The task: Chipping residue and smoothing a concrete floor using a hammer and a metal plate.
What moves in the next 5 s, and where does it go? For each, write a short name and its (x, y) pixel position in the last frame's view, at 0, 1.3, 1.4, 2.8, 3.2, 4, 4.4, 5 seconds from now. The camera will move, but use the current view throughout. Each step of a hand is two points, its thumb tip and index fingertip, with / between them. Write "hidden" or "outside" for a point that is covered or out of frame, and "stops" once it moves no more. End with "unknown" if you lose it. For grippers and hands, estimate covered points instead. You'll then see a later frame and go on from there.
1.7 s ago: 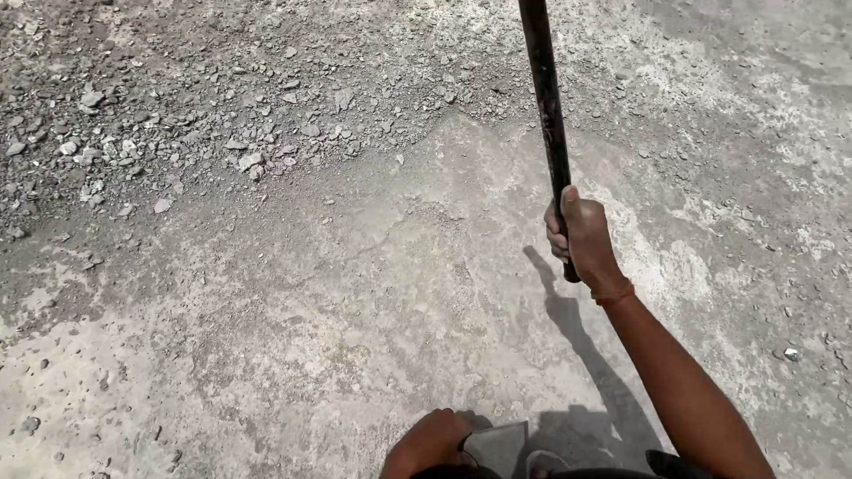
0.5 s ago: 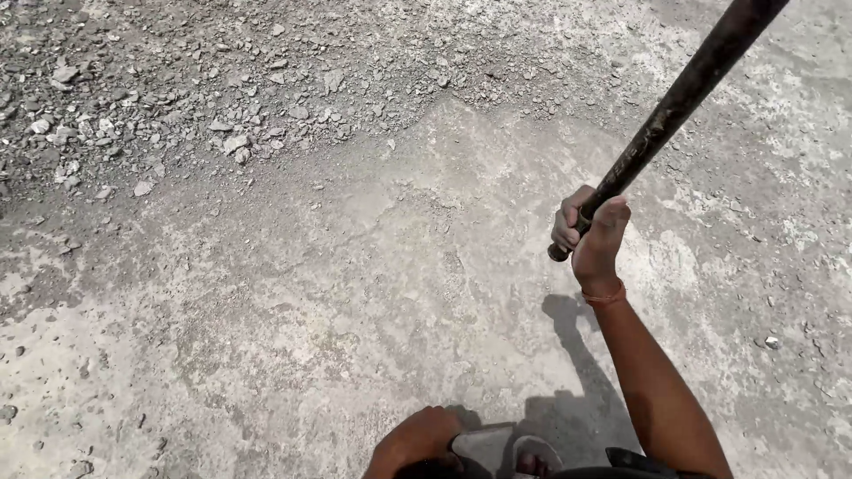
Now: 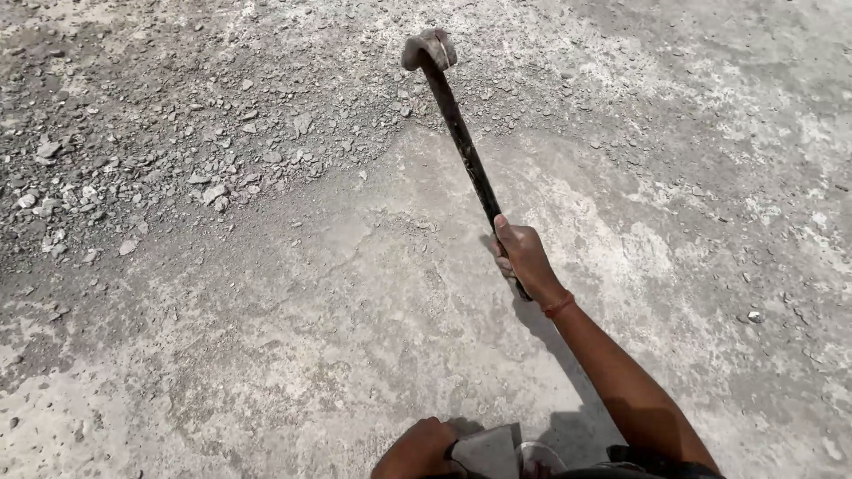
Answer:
claw hammer with black handle: (467, 152) (570, 287) (568, 286) (536, 311) (559, 311) (579, 330) (561, 294) (574, 290)
rectangular gray metal plate: (485, 452) (344, 191) (412, 209) hidden hidden outside outside (497, 471)
left hand: (463, 469)/(474, 447) (351, 181)/(342, 175) (418, 204)/(403, 196) (443, 361)/(451, 381) (465, 442)/(461, 442) outside outside outside
right hand: (500, 220)/(502, 256) (570, 319)/(569, 345) (567, 321)/(567, 344) (529, 340)/(530, 363) (547, 344)/(542, 363) (571, 365)/(558, 379) (561, 339)/(546, 350) (569, 329)/(556, 342)

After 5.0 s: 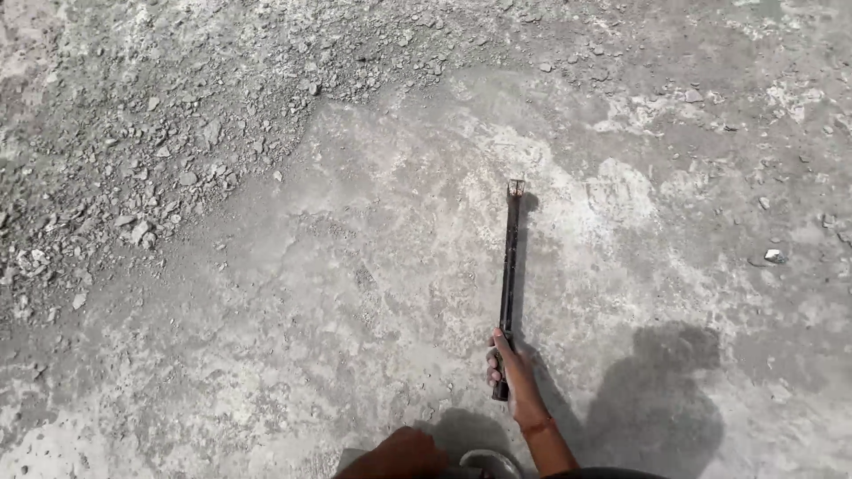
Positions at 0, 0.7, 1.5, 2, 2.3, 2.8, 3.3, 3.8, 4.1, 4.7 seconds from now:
claw hammer with black handle: (509, 282) (503, 301) (410, 347) (447, 324) (455, 351) (440, 355) (443, 351) (457, 291) (432, 369) (345, 359)
rectangular gray metal plate: (446, 472) outside outside outside outside outside outside outside outside (385, 464)
left hand: outside outside outside outside outside outside outside (399, 473)/(402, 463) (392, 413)/(415, 410) (334, 411)/(324, 438)
right hand: (496, 332)/(489, 345) (497, 338)/(491, 362) (440, 372)/(452, 410) (474, 369)/(483, 415) (469, 391)/(480, 427) (456, 397)/(466, 435) (459, 388)/(467, 428) (458, 375)/(451, 409) (437, 399)/(427, 423) outside/(395, 431)

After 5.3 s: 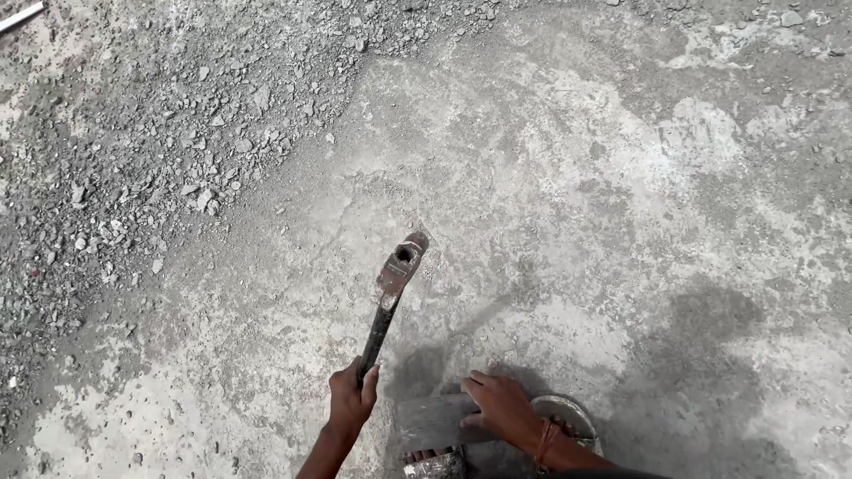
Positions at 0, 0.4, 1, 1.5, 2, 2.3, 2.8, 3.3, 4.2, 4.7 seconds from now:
claw hammer with black handle: (382, 317) (343, 275) (393, 307) (360, 309) (392, 328) (390, 312) (375, 293) (368, 268) (346, 308) (285, 322)
rectangular gray metal plate: (445, 419) (447, 418) (444, 404) (488, 369) (581, 273) (585, 279) (604, 270) (600, 280) (594, 283) (593, 284)
left hand: (370, 363)/(369, 375) (359, 337)/(362, 356) (379, 370)/(369, 393) (343, 372)/(362, 389) (362, 379)/(373, 395) (366, 368)/(367, 405) (366, 359)/(375, 396) (367, 339)/(382, 369) (350, 370)/(364, 402) (324, 379)/(348, 408)
right hand: (463, 430)/(467, 389) (465, 431)/(470, 391) (462, 422)/(476, 398) (501, 386)/(508, 349) (585, 290)/(618, 295) (586, 293)/(614, 295) (604, 283)/(631, 283) (601, 296)/(620, 285) (591, 295)/(614, 286) (592, 300)/(610, 284)

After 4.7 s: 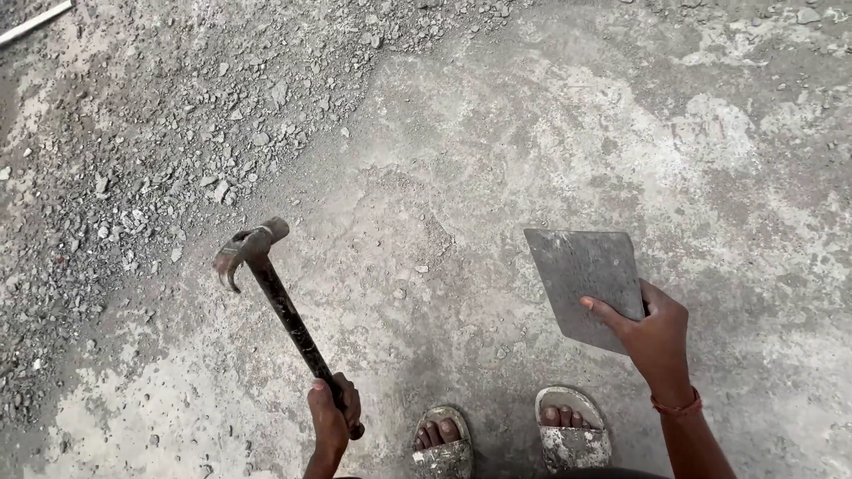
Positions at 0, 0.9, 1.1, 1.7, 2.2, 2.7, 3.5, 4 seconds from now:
claw hammer with black handle: (290, 319) (305, 306) (372, 348) (382, 342) (376, 346) (354, 325) (380, 356) (395, 372)
left hand: (326, 375)/(349, 404) (328, 368)/(352, 401) (342, 397)/(361, 418) (363, 384)/(361, 426) (352, 400)/(348, 439) (342, 391)/(346, 435) (340, 399)/(346, 421) (363, 411)/(357, 443)

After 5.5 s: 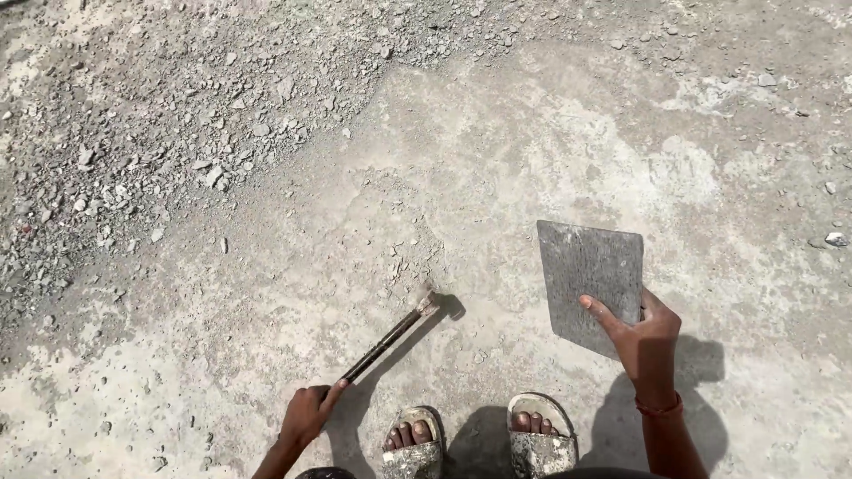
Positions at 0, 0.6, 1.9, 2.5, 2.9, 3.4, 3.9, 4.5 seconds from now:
claw hammer with black handle: (377, 351) (387, 341) (362, 310) (450, 302) (543, 299) (595, 312) (638, 305) (525, 259)
rectangular gray metal plate: (591, 286) (599, 287) (603, 294) (598, 326) (446, 341) (439, 360) (422, 371) (465, 393)
left hand: (346, 383)/(328, 411) (346, 384)/(329, 409) (353, 364)/(360, 376) (409, 352)/(409, 377) (490, 361)/(493, 388) (451, 362)/(460, 335) (434, 354)/(440, 342) (479, 399)/(484, 386)
right hand: (588, 300)/(616, 305) (608, 310)/(637, 290) (603, 304)/(635, 336) (602, 325)/(623, 315) (547, 322)/(504, 333) (624, 357)/(638, 371) (660, 340)/(664, 366) (557, 291)/(572, 327)

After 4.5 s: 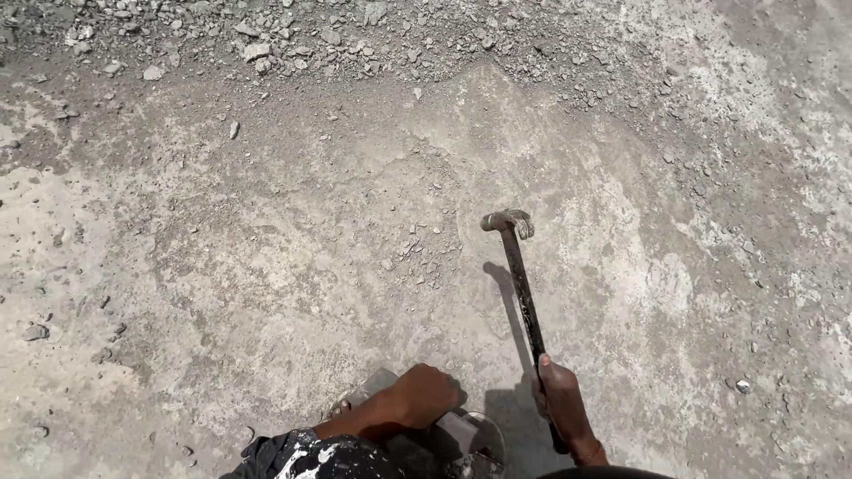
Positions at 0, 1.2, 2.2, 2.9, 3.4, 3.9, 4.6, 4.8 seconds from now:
claw hammer with black handle: (528, 317) (758, 346) (683, 335) (555, 309) (541, 321) (520, 336) (661, 247) (675, 296)
rectangular gray metal plate: (415, 412) (430, 403) (449, 424) (461, 435) (455, 432) (449, 435) (450, 428) (452, 422)
left hand: (427, 423)/(436, 413) (450, 404)/(448, 403) (448, 412)/(443, 410) (447, 411)/(444, 409) stops
right hand: (546, 357)/(542, 392) (619, 366)/(587, 374) (604, 372)/(557, 376) (563, 331)/(548, 366) (554, 339)/(538, 378) (540, 362)/(540, 401) (646, 320)/(611, 352) (596, 340)/(563, 354)

